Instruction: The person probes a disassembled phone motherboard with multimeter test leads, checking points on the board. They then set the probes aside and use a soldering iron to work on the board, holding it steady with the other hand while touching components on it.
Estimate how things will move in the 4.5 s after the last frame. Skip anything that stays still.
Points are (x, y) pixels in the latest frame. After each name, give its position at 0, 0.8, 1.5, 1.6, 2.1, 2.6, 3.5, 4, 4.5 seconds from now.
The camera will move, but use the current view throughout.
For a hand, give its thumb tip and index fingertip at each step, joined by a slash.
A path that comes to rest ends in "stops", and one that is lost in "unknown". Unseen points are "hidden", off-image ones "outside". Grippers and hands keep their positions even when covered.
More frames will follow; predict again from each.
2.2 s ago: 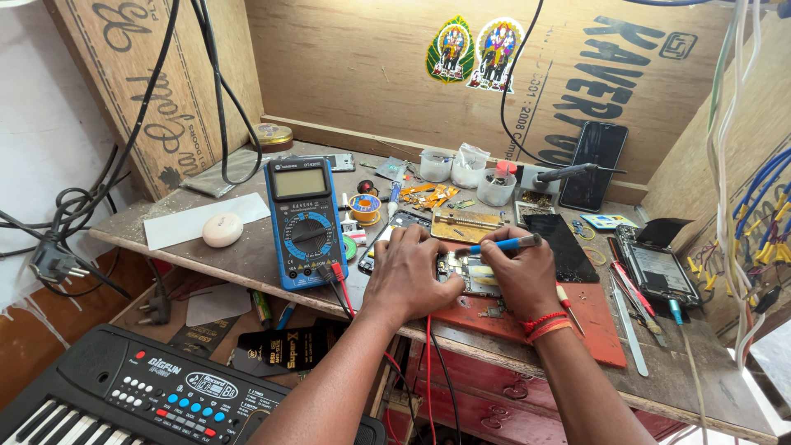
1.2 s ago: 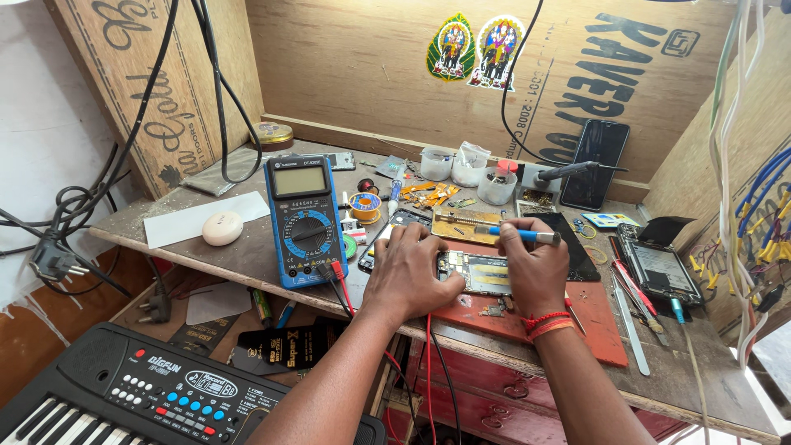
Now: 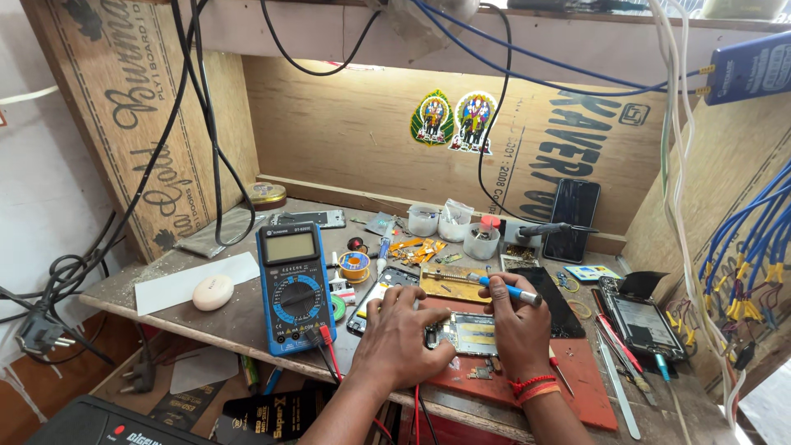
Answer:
blue-handled precision tool: (508, 290) (501, 290) (495, 287) (495, 288) (486, 296) (478, 297) (478, 299) (480, 296) (475, 300)
left hand: (446, 349)/(441, 314) (453, 344)/(430, 294) (447, 345)/(435, 322) (447, 341)/(432, 321) (432, 333)/(421, 295) (415, 318)/(416, 288) stops
right hand: (494, 279)/(487, 280) (488, 278)/(482, 281) (479, 282)/(478, 279) (477, 286)/(479, 279) (465, 292)/(465, 295) (459, 300)/(460, 303) (459, 299)/(460, 303) (462, 297)/(463, 299) (456, 299)/(457, 304)

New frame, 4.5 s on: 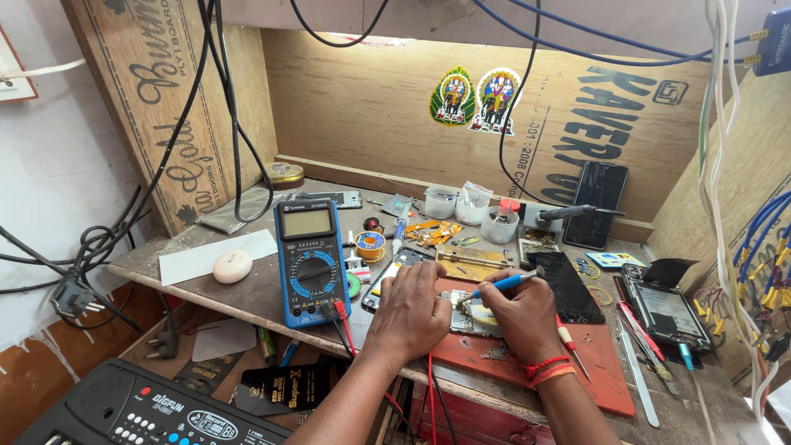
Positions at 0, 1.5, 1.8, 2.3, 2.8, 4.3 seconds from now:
blue-handled precision tool: (503, 284) (510, 269) (505, 271) (493, 277) (496, 276) (513, 269)
left hand: (438, 299)/(439, 272) (460, 319)/(447, 287) (461, 317)/(437, 273) (457, 317)/(434, 263) (456, 315)/(432, 261) (454, 312)/(442, 275)
right hand: (482, 283)/(483, 287) (493, 264)/(493, 265) (487, 269)/(486, 267) (477, 278)/(478, 277) (480, 275)/(479, 274) (494, 264)/(496, 259)

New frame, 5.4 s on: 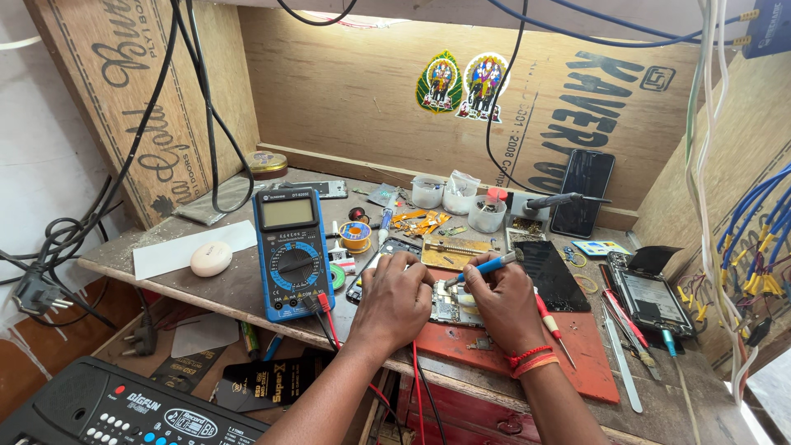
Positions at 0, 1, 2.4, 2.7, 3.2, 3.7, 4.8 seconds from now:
left hand: (422, 286)/(428, 287) (419, 286)/(424, 286) (421, 285)/(426, 285) (421, 285)/(426, 284) (430, 301)/(443, 290) (413, 281)/(419, 264) (396, 269)/(404, 253)

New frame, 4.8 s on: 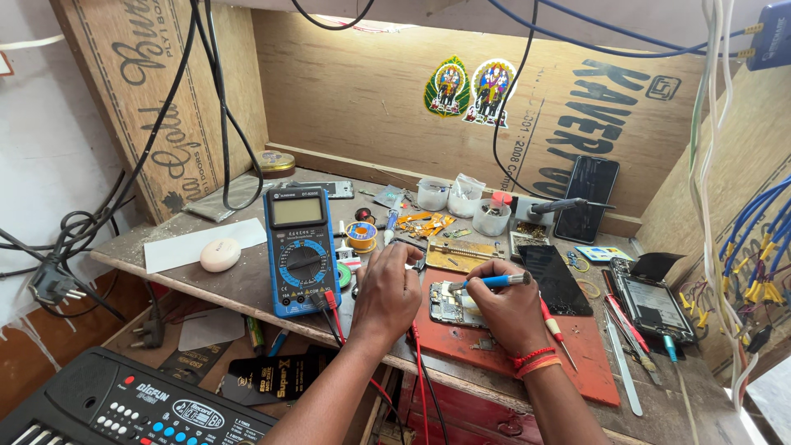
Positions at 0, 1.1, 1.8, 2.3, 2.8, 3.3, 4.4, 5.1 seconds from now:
blue-handled precision tool: (491, 282) (493, 285) (494, 285) (495, 285) (493, 285) (492, 284) (495, 283) (515, 273)
left hand: (406, 271)/(414, 255) (409, 272)/(416, 259) (410, 273)/(417, 261) (413, 276)/(426, 281) stops
right hand: (471, 282)/(472, 283) (474, 283)/(476, 285) (474, 284)/(475, 285) (473, 283)/(476, 287) (472, 283)/(475, 286) (472, 281)/(474, 285) (473, 283)/(476, 287) (491, 259)/(484, 253)

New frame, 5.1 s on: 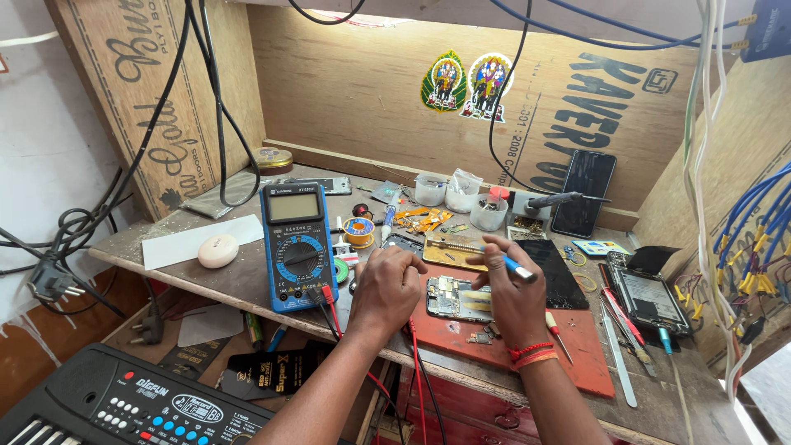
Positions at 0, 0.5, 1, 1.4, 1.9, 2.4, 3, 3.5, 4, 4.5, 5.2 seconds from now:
blue-handled precision tool: (510, 265) (481, 278) (484, 270) (502, 267) (509, 269) (509, 266) (508, 266) (514, 266) (509, 269) (505, 264) (492, 266)
left hand: (408, 266)/(420, 273) (407, 265)/(419, 271) (418, 271)/(428, 275) (443, 286)/(444, 262) (429, 263)/(418, 235) (421, 269)/(417, 255) (414, 266)/(403, 274) (417, 264)/(405, 286) (420, 269)/(412, 288) (418, 266)/(408, 287) (415, 266)/(404, 284)
right hand: (486, 250)/(480, 244) (466, 264)/(459, 256) (472, 260)/(469, 240) (484, 256)/(482, 248) (479, 261)/(489, 245) (480, 257)/(497, 239) (477, 257)/(493, 243) (500, 240)/(488, 245) (496, 241)/(481, 251) (488, 239)/(477, 250) (463, 261)/(481, 249)

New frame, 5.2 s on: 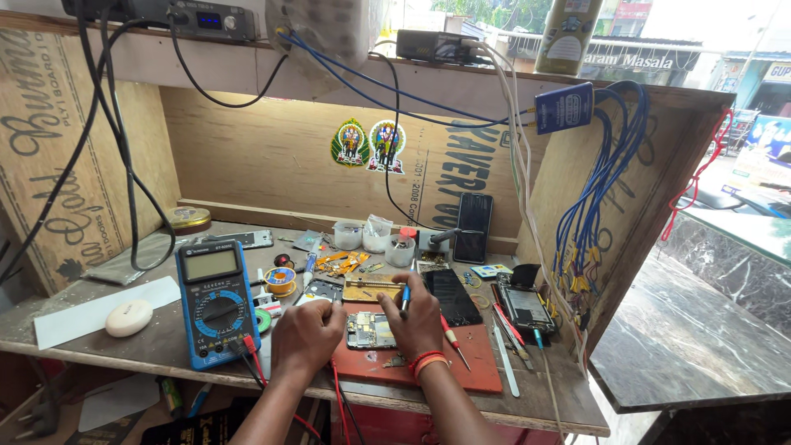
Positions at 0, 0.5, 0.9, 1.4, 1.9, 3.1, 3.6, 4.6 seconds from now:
blue-handled precision tool: (405, 297) (405, 298) (404, 296) (401, 298) (402, 294) (399, 296) (393, 298) (383, 302)
left hand: (338, 306)/(330, 324) (338, 312)/(331, 329) (341, 314)/(329, 332) (342, 320)/(328, 331) (343, 319)/(329, 325) (340, 330)/(340, 324) stops
right hand: (380, 295)/(396, 283) (382, 292)/(395, 284) (379, 292)/(394, 287) (380, 294)/(390, 289) (392, 286)/(390, 279) (384, 299)/(385, 300) (378, 302)/(379, 302) (370, 307)/(372, 304)

